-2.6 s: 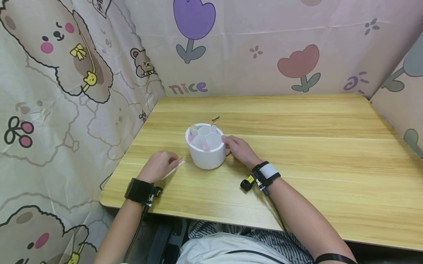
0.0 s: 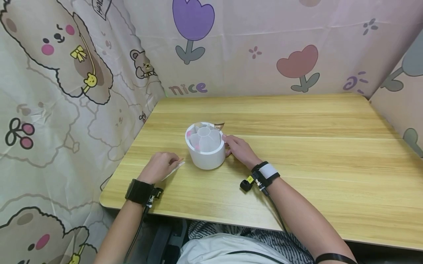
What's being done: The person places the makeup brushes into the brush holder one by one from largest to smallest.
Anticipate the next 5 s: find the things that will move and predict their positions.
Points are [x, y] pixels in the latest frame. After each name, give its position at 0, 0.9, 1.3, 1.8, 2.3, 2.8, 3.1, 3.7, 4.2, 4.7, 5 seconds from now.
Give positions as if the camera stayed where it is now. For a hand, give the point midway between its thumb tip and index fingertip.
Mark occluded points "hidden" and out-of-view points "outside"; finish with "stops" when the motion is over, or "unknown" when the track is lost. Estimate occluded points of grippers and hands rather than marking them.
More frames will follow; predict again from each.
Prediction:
small orange-tipped makeup brush: [178, 161] [178, 161] [178, 160] [175, 154] [172, 145] [176, 142] [179, 141] [183, 140] [186, 141] [191, 141] [193, 141]
left hand: [183, 164] [182, 163] [182, 162] [181, 154] [177, 146] [181, 144] [186, 142] [189, 142] [192, 142] [196, 141] [199, 142]

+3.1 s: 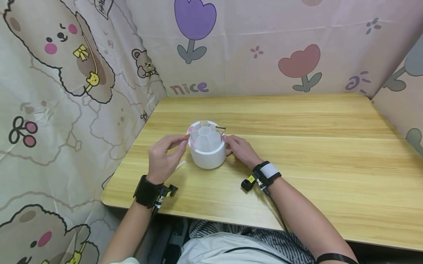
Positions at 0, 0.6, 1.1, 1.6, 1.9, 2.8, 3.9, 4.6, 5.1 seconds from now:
small orange-tipped makeup brush: [181, 140] [185, 139] [187, 140] [192, 140] [195, 141] [198, 146] [202, 150] stops
left hand: [188, 141] [191, 141] [194, 141] [198, 141] [201, 141] [200, 143] [181, 141] [185, 151] [186, 158]

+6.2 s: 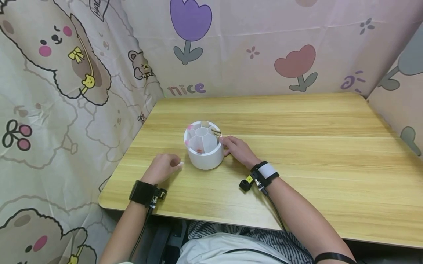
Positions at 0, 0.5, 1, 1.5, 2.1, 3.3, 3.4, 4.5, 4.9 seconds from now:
thin white makeup brush: [178, 166] [178, 167] [177, 164] [175, 158] [172, 151] [182, 146] [182, 147] [184, 147] [186, 149]
left hand: [183, 167] [183, 167] [183, 166] [181, 161] [178, 150] [189, 144] [189, 144] [190, 146] [192, 147]

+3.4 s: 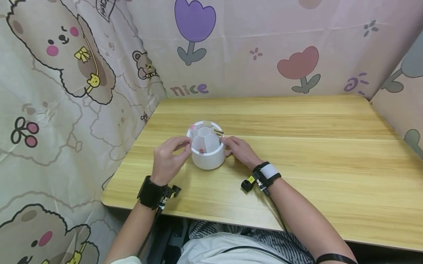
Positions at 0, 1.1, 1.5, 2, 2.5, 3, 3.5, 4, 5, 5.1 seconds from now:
thin white makeup brush: [185, 146] [187, 147] [189, 148] [192, 148] [194, 149] [198, 150] stops
left hand: [192, 144] [192, 145] [195, 146] [198, 147] [201, 147] [204, 148] stops

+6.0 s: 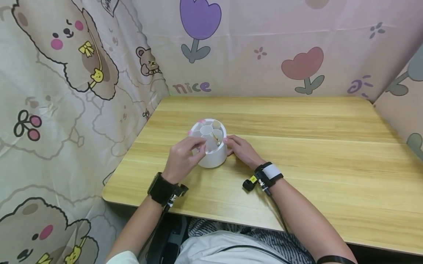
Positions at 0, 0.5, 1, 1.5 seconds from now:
left hand: [207, 146] [207, 145] [202, 139] [195, 121]
right hand: [226, 139] [226, 138] [230, 136] [237, 130]

